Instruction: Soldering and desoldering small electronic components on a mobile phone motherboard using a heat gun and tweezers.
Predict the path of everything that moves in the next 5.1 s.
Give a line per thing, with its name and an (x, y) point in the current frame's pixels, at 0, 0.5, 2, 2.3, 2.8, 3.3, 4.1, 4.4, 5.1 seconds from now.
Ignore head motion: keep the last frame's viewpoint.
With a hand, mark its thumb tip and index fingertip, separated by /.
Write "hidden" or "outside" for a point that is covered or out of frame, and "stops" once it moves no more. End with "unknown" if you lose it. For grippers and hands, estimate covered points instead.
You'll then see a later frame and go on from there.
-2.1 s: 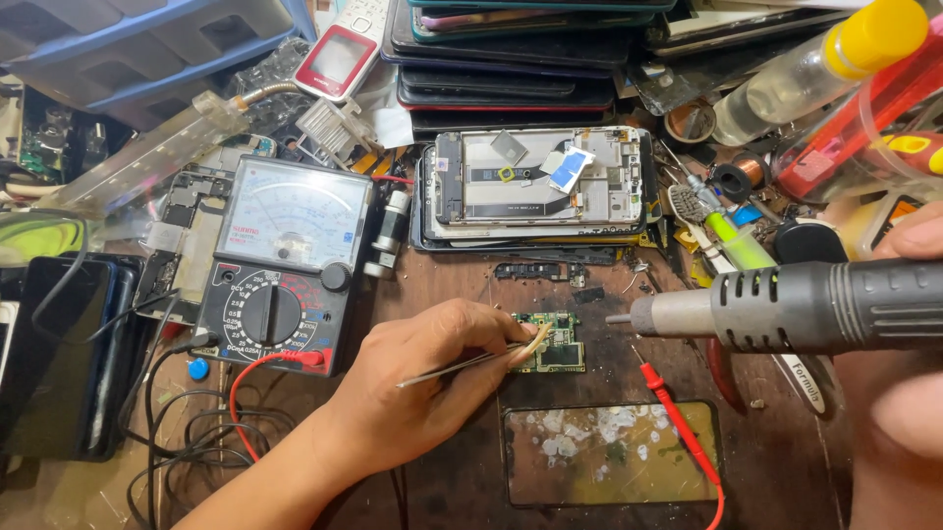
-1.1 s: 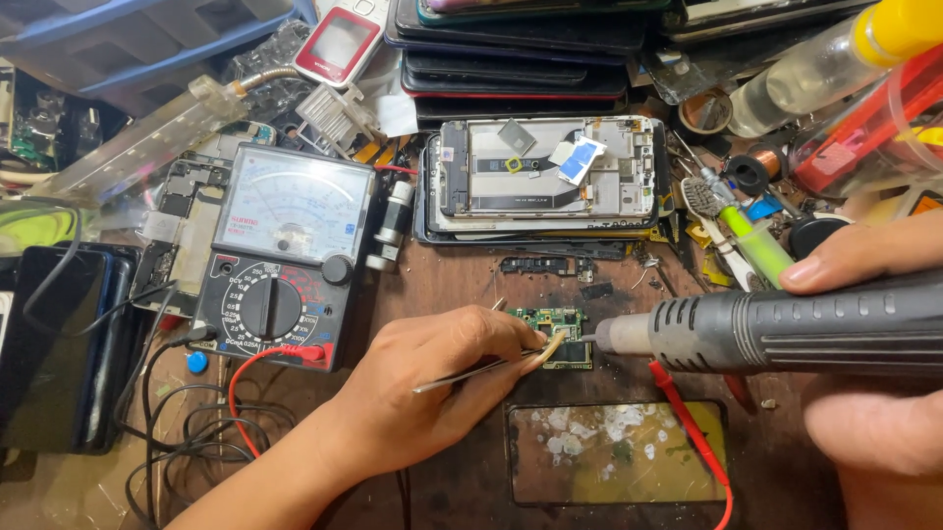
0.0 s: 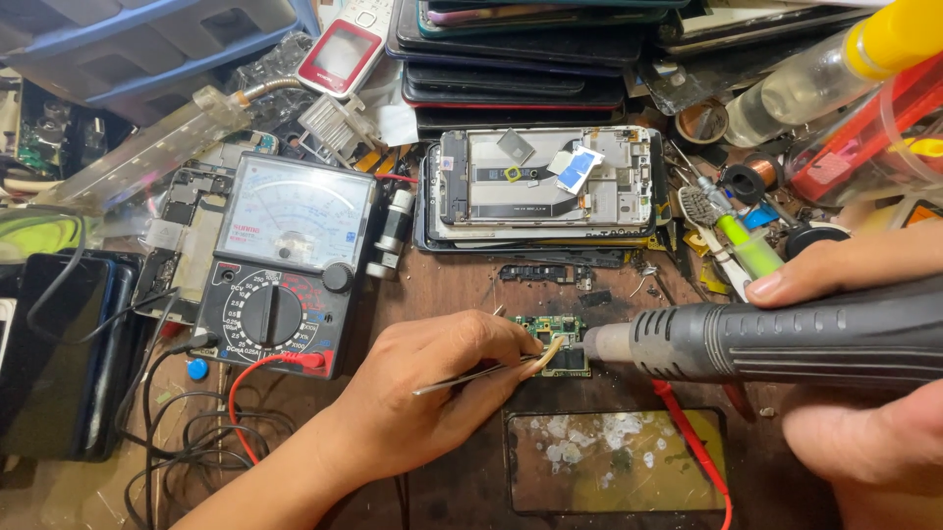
black and gray heat gun: (759, 343) (758, 342) (888, 336) (885, 336) (805, 338) (797, 341) (787, 339) (782, 338) (777, 340)
right hand: outside/(781, 323) (869, 310)/(787, 308) outside/(763, 311) outside/(768, 320) outside/(792, 302) outside/(795, 309) outside/(795, 306) outside/(788, 306) outside/(781, 314)

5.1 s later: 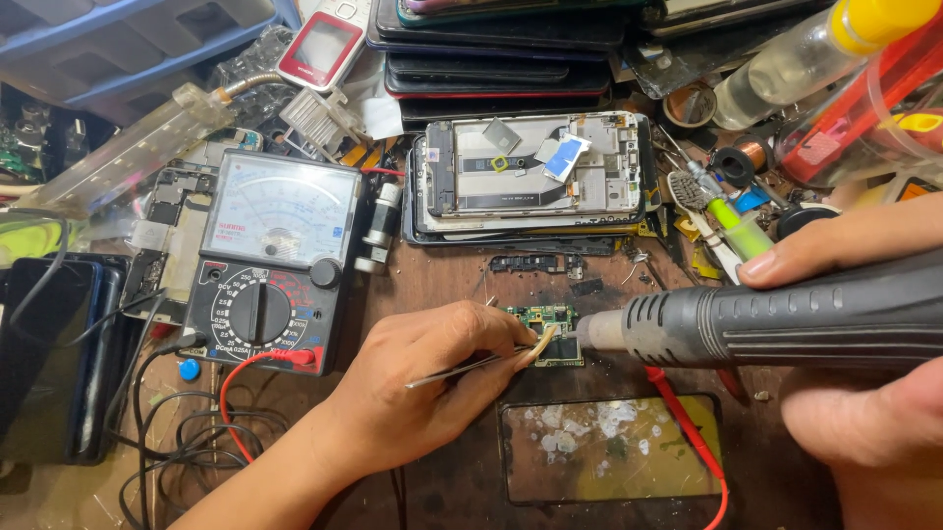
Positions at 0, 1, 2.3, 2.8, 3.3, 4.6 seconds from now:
metal tweezers: (471, 367) (467, 367) (467, 362) (464, 363) (441, 347) (423, 327)
left hand: (521, 358)/(510, 349) (519, 359)/(506, 350) (516, 355)/(506, 346) (516, 356)/(506, 344) (503, 338)/(490, 322) (493, 323)/(477, 308)
right hand: (942, 333)/(771, 296) outside/(774, 302) (803, 333)/(782, 281) unknown

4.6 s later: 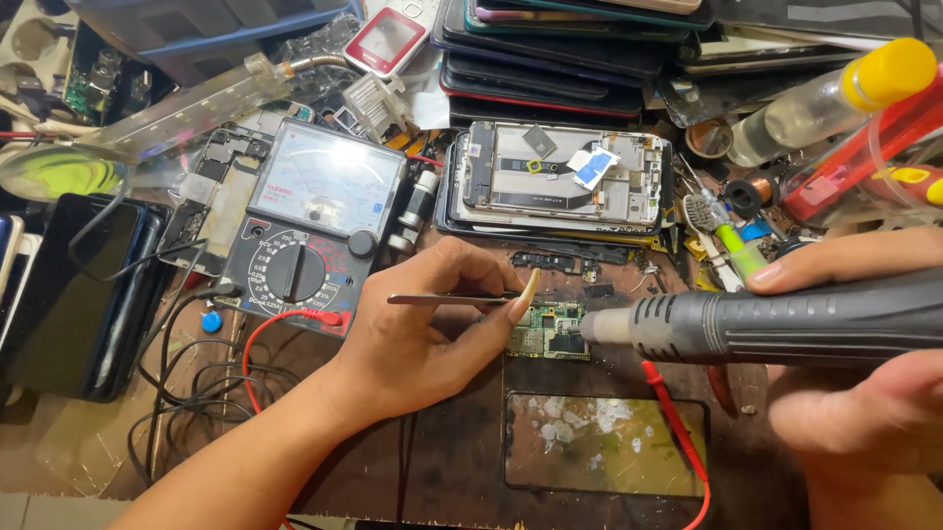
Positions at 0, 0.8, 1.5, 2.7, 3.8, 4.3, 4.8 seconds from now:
black and gray heat gun: (766, 327) (768, 330) (773, 329) (772, 323) (791, 318) stops
metal tweezers: (455, 300) (473, 317) (484, 333) (487, 342) stops
left hand: (521, 304)/(507, 289) (532, 320)/(518, 310) (536, 335)/(527, 320) (543, 347)/(536, 328) stops
right hand: outside/(767, 300) (924, 346)/(779, 307) (862, 307)/(792, 299) outside/(755, 301) outside/(762, 298) outside/(750, 306) outside/(759, 297)

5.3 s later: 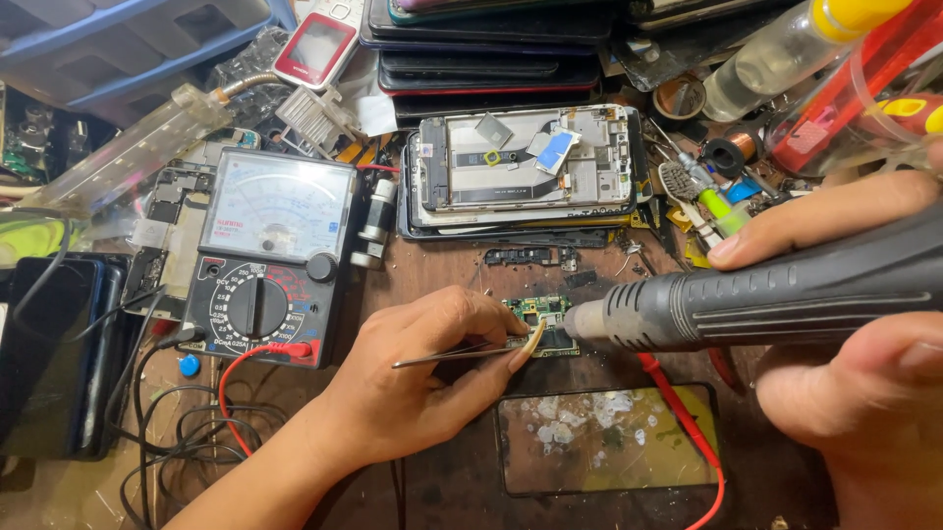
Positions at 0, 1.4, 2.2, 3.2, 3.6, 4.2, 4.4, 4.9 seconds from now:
right hand: (937, 334)/(732, 280) (939, 345)/(734, 273) outside/(742, 266) (935, 348)/(737, 270) (939, 345)/(738, 269) (918, 351)/(740, 274) (914, 339)/(752, 272) (849, 283)/(770, 254)

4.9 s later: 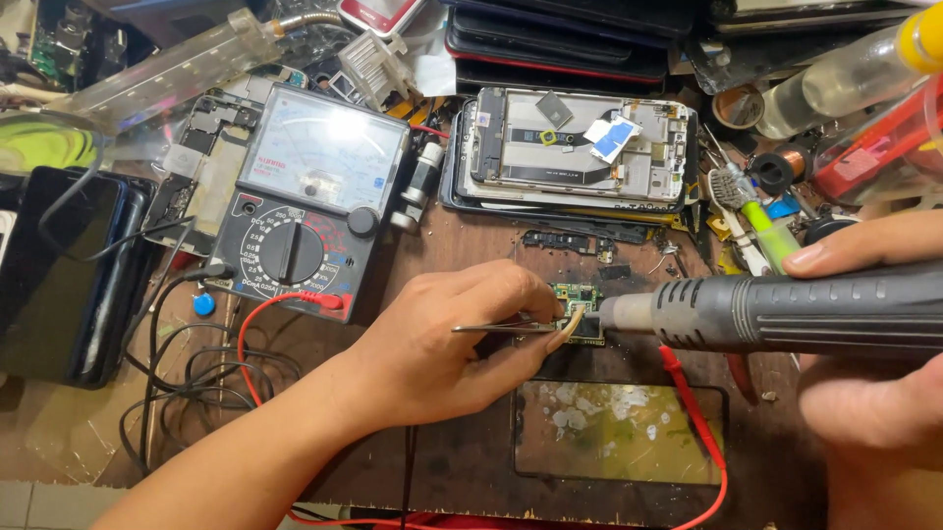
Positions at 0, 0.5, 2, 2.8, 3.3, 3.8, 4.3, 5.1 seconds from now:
metal tweezers: (510, 327) (510, 327) (512, 327) (512, 327) (513, 327) (510, 327) (499, 329) (479, 287)
left hand: (555, 334)/(545, 321) (554, 333)/(545, 320) (558, 333)/(548, 323) (560, 334)/(549, 323) (560, 333)/(550, 322) (558, 332)/(549, 321) (555, 333)/(550, 315) (537, 303)/(511, 279)
right hand: (909, 303)/(816, 270) (878, 298)/(827, 266) (924, 321)/(819, 268) (902, 313)/(818, 267) (930, 321)/(819, 270) (853, 321)/(818, 263) (871, 322)/(826, 265) outside/(819, 282)

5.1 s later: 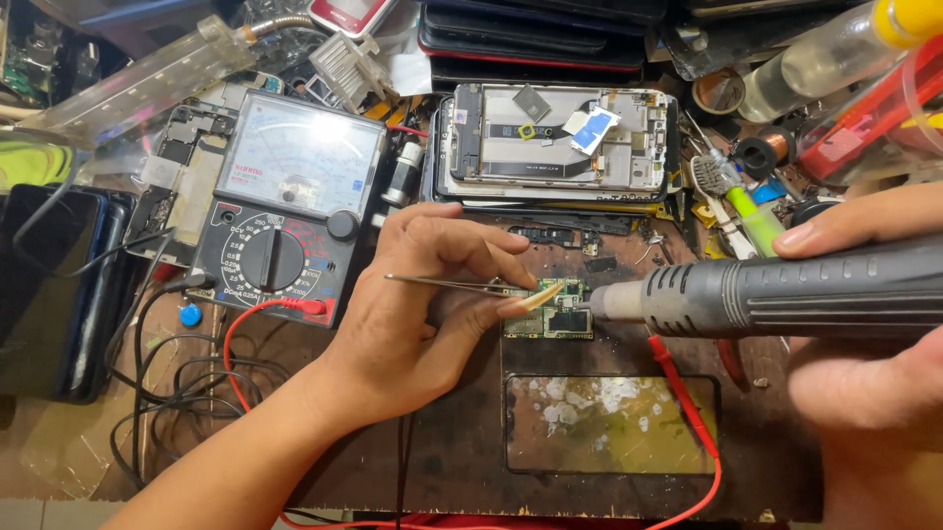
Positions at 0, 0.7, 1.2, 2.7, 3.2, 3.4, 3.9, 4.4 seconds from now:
metal tweezers: (457, 286) (485, 306) stops
left hand: (517, 299)/(487, 276) (540, 316)/(510, 305) (543, 320)/(516, 300) (542, 317)/(531, 293) stops

